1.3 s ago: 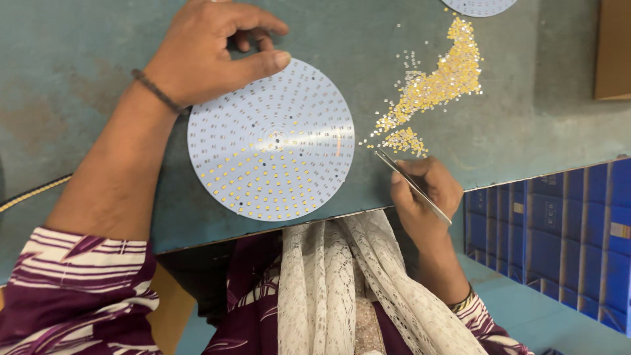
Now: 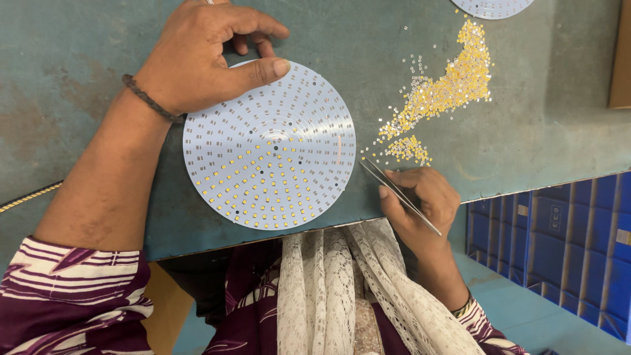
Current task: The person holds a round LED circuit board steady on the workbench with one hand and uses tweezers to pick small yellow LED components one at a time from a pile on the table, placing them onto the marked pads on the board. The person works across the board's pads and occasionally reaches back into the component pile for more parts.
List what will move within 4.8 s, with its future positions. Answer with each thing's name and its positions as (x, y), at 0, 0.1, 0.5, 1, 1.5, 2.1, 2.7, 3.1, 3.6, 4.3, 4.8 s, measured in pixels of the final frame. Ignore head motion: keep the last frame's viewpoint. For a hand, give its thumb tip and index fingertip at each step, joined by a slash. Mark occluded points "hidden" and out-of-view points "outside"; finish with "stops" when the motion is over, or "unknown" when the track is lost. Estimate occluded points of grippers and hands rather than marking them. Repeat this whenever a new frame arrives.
metal tweezers: (402, 197) (404, 197) (406, 201) (375, 241) (416, 201) (411, 209) (361, 254) (459, 198) (409, 214) (397, 202) (400, 198)
small yellow LED chip: (363, 159) (364, 159) (362, 164) (333, 202) hidden hidden hidden hidden hidden hidden hidden
small yellow LED chip: hidden hidden hidden hidden (378, 160) (370, 168) (324, 211) hidden hidden hidden hidden
left hand: (281, 74)/(276, 39) (280, 74)/(277, 39) (286, 70)/(279, 33) (292, 68)/(285, 28) (282, 71)/(276, 34) (286, 71)/(278, 34) (288, 74)/(263, 60) (280, 75)/(274, 39) (281, 76)/(276, 40) (282, 76)/(276, 39) (286, 76)/(280, 37)
right hand: (382, 184)/(398, 183) (383, 182)/(398, 182) (384, 184)/(396, 187) (356, 221)/(369, 224) (398, 181)/(407, 182) (388, 191)/(400, 195) (343, 232)/(354, 233) (437, 175)/(445, 181) (386, 196)/(403, 200) (378, 188)/(391, 186) (383, 183)/(397, 183)

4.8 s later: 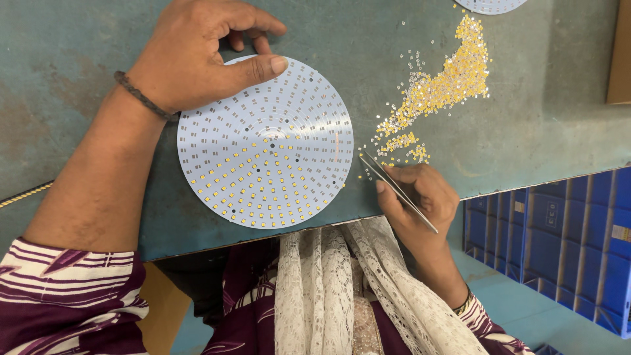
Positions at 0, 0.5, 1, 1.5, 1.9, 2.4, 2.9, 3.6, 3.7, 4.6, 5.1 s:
metal tweezers: (399, 193) (404, 193) (386, 224) (397, 215) (394, 216) (394, 212) (394, 215) (386, 222) (382, 220) (408, 210) (408, 209)
small yellow LED chip: (361, 155) (363, 154) (339, 192) hidden hidden hidden hidden hidden hidden hidden hidden
right hand: (383, 178)/(396, 179) (385, 178)/(395, 180) (360, 210)/(378, 208) (373, 203)/(389, 200) (371, 203)/(387, 199) (374, 199)/(389, 196) (373, 202)/(386, 197) (362, 207)/(377, 205) (358, 208)/(373, 205) (385, 197)/(400, 194) (385, 198)/(399, 194)

